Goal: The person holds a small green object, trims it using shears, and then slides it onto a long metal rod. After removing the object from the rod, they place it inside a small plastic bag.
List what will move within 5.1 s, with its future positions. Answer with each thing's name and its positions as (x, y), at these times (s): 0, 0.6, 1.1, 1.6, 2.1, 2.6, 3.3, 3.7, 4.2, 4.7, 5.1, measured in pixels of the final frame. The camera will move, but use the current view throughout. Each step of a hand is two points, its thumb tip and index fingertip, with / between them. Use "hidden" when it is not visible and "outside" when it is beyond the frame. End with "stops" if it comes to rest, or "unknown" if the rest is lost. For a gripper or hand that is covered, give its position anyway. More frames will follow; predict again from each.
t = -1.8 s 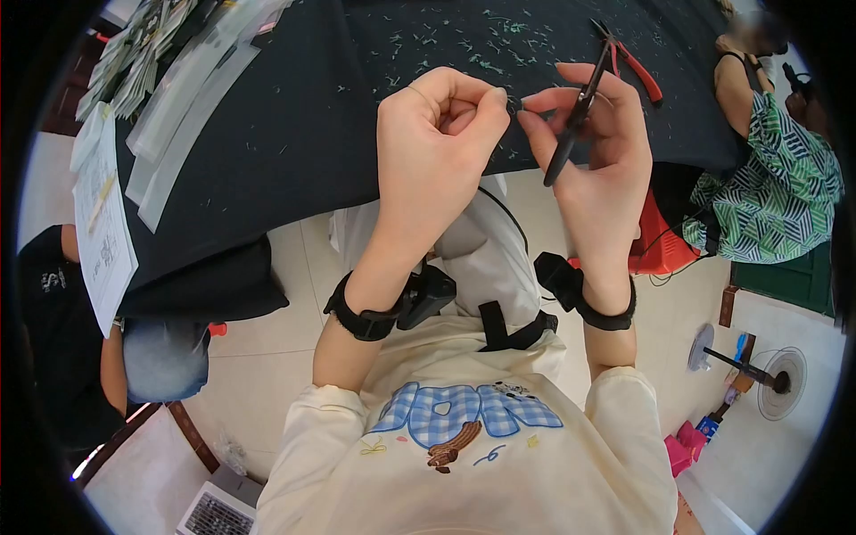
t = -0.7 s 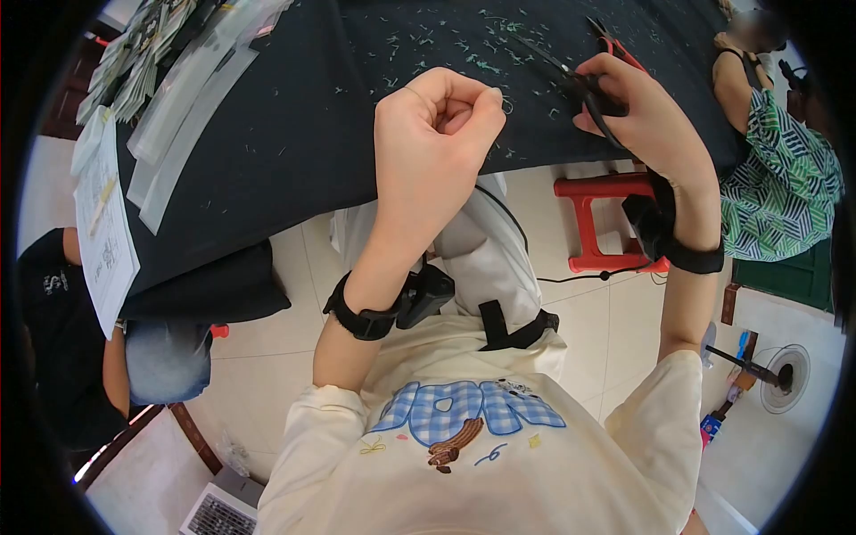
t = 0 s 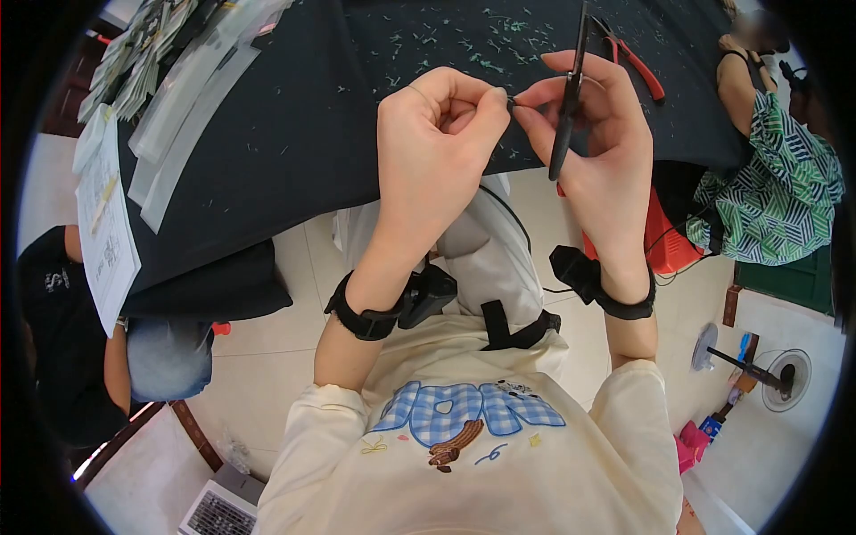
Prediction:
black shears: (574, 83) (558, 88) (557, 91) (565, 93) (545, 89) (572, 87) (587, 86) (592, 94) (588, 94) (588, 98) (576, 99)
small green threaded piece: (512, 102) (510, 102) (512, 106) (513, 104) (508, 101) (510, 102) (518, 108) (520, 107) (520, 109) (526, 112) (527, 115)
left hand: (498, 94)/(496, 106) (499, 97)/(496, 110) (501, 101)/(498, 110) (500, 99)/(498, 108) (497, 99)/(496, 103) (500, 99)/(497, 107) (506, 104)/(507, 111) (505, 98)/(506, 105) (507, 101)/(508, 107) (508, 105)/(513, 114) (512, 107)/(519, 111)
right hand: (526, 114)/(551, 63) (526, 120)/(544, 64) (525, 123)/(541, 66) (527, 120)/(554, 65) (529, 125)/(542, 62) (529, 108)/(553, 52) (533, 112)/(553, 60) (529, 127)/(557, 69) (528, 127)/(556, 68) (536, 127)/(563, 71) (537, 129)/(551, 71)

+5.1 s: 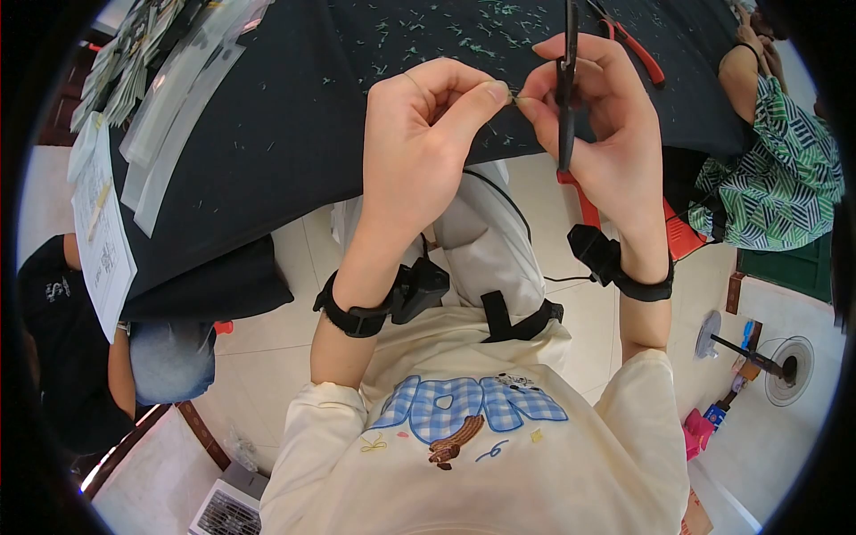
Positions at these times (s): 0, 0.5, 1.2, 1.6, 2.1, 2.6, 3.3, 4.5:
black shears: (567, 78) (568, 77) (581, 73) (591, 77) (627, 46) (577, 25) hidden (552, 32)
small green threaded piece: (515, 96) (513, 95) (513, 99) (519, 106) (518, 104) (517, 102) outside hidden
left hand: (498, 88)/(506, 93) (496, 88)/(494, 101) (498, 94)/(497, 107) (503, 105)/(502, 114) (504, 98)/(501, 111) (504, 100)/(503, 111) (395, 17)/(400, 11) unknown
right hand: (527, 111)/(539, 49) (529, 112)/(543, 50) (525, 110)/(543, 46) (532, 115)/(549, 52) (597, 59)/(613, 20) (564, 41)/(602, 19) outside/(532, 6) unknown

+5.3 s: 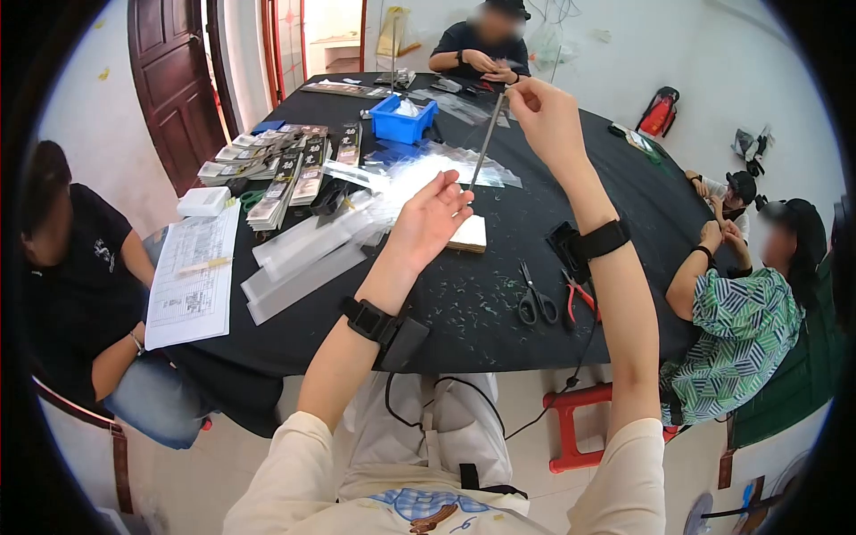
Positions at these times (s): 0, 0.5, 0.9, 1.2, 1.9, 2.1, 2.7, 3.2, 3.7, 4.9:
left hand: (438, 177)/(451, 177) (444, 185)/(453, 178) (455, 199)/(455, 187) (459, 204)/(464, 186) (454, 202)/(464, 185) (443, 195)/(464, 187) (441, 201)/(463, 189) (442, 202)/(465, 192) stops
right hand: (512, 91)/(514, 91) (509, 93)/(511, 91) (508, 98)/(510, 95) (508, 99)/(510, 98) (488, 121)/(489, 118) (416, 169)/(418, 164) (350, 275)/(338, 270) (349, 280)/(350, 279) (352, 283)/(354, 279) (347, 264)/(366, 252)

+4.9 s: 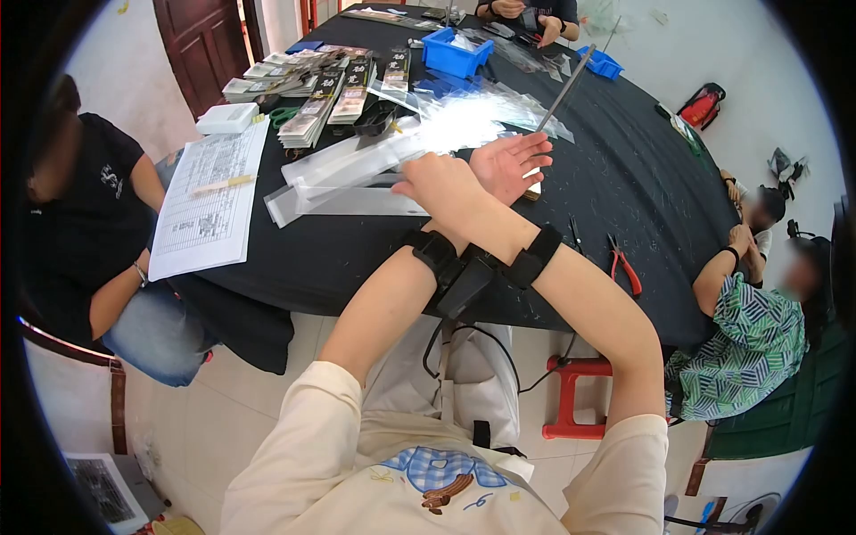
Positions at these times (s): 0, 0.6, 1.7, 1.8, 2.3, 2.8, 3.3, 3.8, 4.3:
clear plastic bag: (381, 187) (702, 188) (639, 49) (639, 44) (620, 39) (615, 33) (617, 29) (616, 30) (623, 33)
right hand: (395, 190)/(417, 179) (678, 167)/(672, 150) (630, 34)/(624, 36) (627, 30)/(622, 36) (609, 26)/(615, 38) (605, 27)/(607, 37) (594, 32)/(603, 42) (593, 40)/(603, 48) (592, 41)/(602, 45)

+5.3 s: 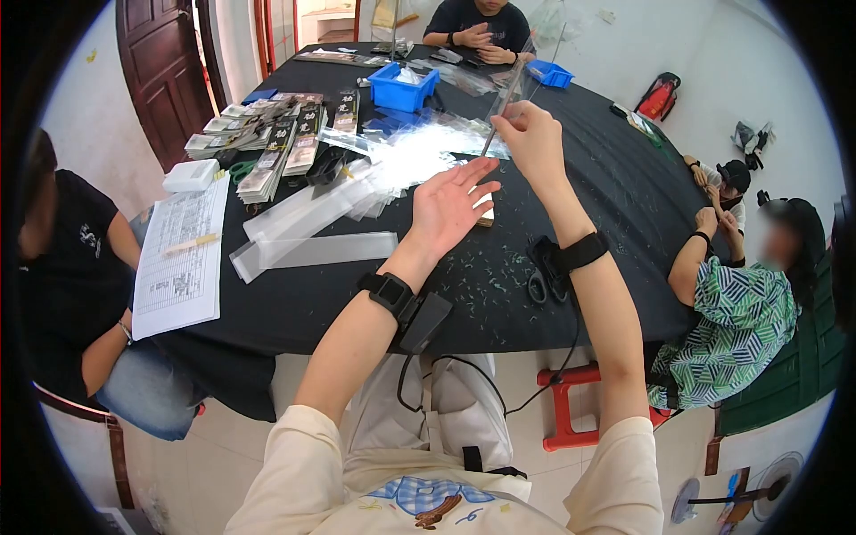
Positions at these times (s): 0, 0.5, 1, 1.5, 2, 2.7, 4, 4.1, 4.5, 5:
clear plastic bag: (516, 83) (510, 104) (502, 123) (500, 122) (526, 81) (384, 89) hidden hidden hidden hidden
left hand: (455, 167)/(487, 161) (455, 169)/(465, 178) (460, 171)/(451, 192) stops
right hand: (497, 118)/(506, 117) (484, 147)/(491, 144) (496, 121)/(517, 110) (530, 66)/(531, 70) (567, 36)/(571, 39) (481, 74)/(471, 78) outside outside (558, 524)/(569, 520) (546, 514)/(552, 509)

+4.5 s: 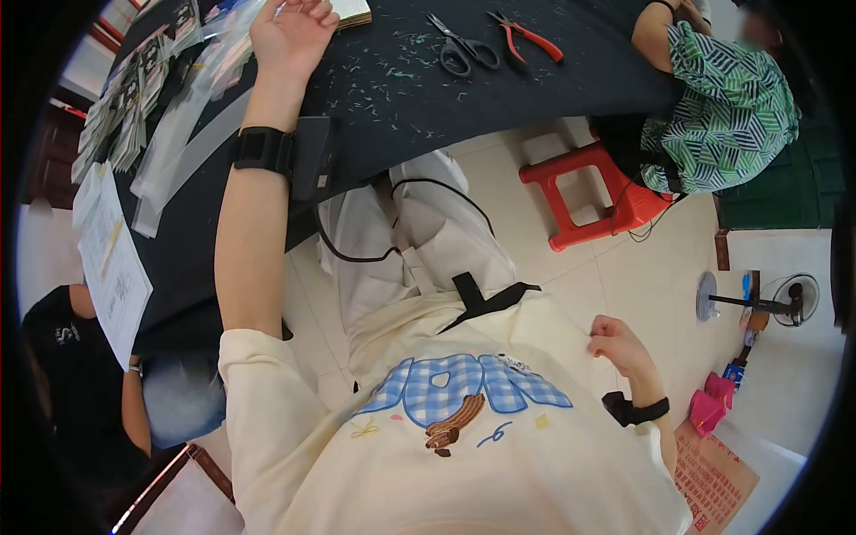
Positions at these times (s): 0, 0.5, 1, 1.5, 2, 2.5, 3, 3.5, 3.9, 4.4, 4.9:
right hand: (588, 348)/(599, 342) (572, 338)/(576, 329) (602, 290)/(598, 272) (738, 412)/(717, 426) (718, 404)/(692, 412) (550, 5)/(551, 8) (533, 7)/(538, 9) (532, 8)/(538, 12) (532, 9)/(539, 13) outside outside

